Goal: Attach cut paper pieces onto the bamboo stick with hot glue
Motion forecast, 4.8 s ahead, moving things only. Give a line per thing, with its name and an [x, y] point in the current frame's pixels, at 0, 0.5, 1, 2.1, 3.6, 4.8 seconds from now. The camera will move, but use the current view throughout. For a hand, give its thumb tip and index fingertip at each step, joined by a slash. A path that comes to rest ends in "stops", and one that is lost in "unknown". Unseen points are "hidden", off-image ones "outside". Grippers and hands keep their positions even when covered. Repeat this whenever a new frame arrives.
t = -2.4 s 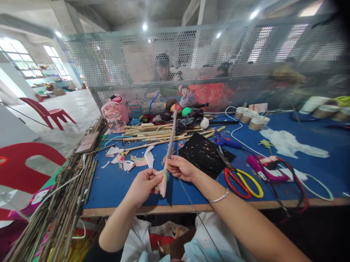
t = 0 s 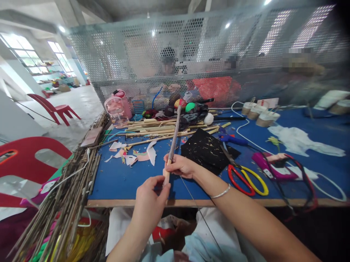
left hand: [169, 184]/[168, 179] [171, 178]/[168, 174] [165, 170]/[164, 164] [166, 171]/[163, 176] [169, 163]/[167, 170] [169, 166]/[167, 172]
right hand: [166, 170]/[167, 162] [166, 170]/[168, 161] [168, 158]/[169, 156] [163, 179]/[164, 179] [166, 160]/[167, 162] [165, 160]/[168, 163]

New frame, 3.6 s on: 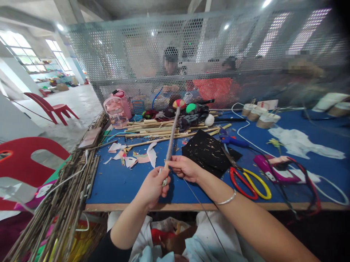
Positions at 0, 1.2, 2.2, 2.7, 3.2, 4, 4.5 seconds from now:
thin dark thread: [205, 210] [199, 208] [199, 208] [198, 208] [198, 209] [195, 204] [196, 207]

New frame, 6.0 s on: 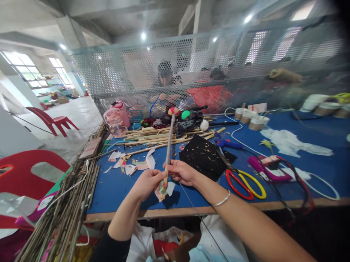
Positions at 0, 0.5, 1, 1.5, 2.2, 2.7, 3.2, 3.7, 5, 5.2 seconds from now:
left hand: [169, 173]/[164, 183] [150, 187]/[151, 191] [162, 198]/[165, 189] [162, 195]/[163, 188] [167, 192]/[169, 198] [166, 191]/[170, 195] [166, 181]/[170, 182] [169, 179]/[171, 180] [167, 177]/[163, 190] [168, 177]/[163, 190]
right hand: [165, 167]/[166, 168] [166, 165]/[168, 166] [166, 166]/[169, 167] [166, 165]/[168, 166] [170, 165]/[169, 164] [169, 165]/[169, 166] [167, 167]/[168, 167] [166, 168]/[167, 168] [166, 169]/[167, 167] [170, 170]/[175, 166]

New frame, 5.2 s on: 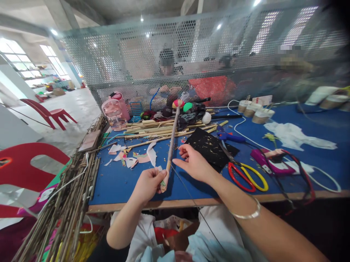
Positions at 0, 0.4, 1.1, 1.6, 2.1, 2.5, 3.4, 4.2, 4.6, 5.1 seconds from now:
thin dark thread: [197, 207] [197, 208] [197, 209] [203, 202] [203, 205] [203, 209] [205, 209] [200, 217] [200, 217] [202, 220]
left hand: [169, 170]/[165, 183] [167, 166]/[171, 183] [167, 167]/[164, 175] [160, 165]/[159, 173] [167, 167]/[163, 172] [169, 168]/[170, 172] [169, 166]/[169, 174] [169, 175]/[166, 181] [170, 175]/[164, 179] [170, 176]/[165, 182]
right hand: [172, 163]/[177, 159] [166, 187]/[175, 184] [168, 167]/[169, 161] [164, 163]/[168, 164] [165, 163]/[165, 163] [164, 163]/[167, 165] [167, 165]/[167, 165] [162, 171]/[164, 170] [160, 169]/[165, 170] [164, 171]/[167, 171]

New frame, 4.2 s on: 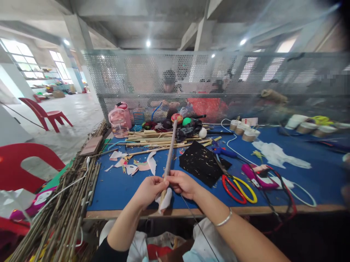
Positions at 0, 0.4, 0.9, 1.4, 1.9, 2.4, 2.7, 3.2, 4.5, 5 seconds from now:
thin dark thread: [199, 224] [199, 225] [200, 227] [201, 230] [196, 229] [195, 228] [197, 227] [196, 227] [197, 230] [197, 231]

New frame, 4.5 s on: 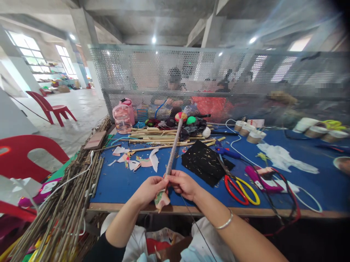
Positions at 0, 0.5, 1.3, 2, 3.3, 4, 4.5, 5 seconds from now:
thin dark thread: [198, 227] [198, 228] [199, 235] [200, 231] [202, 227] stops

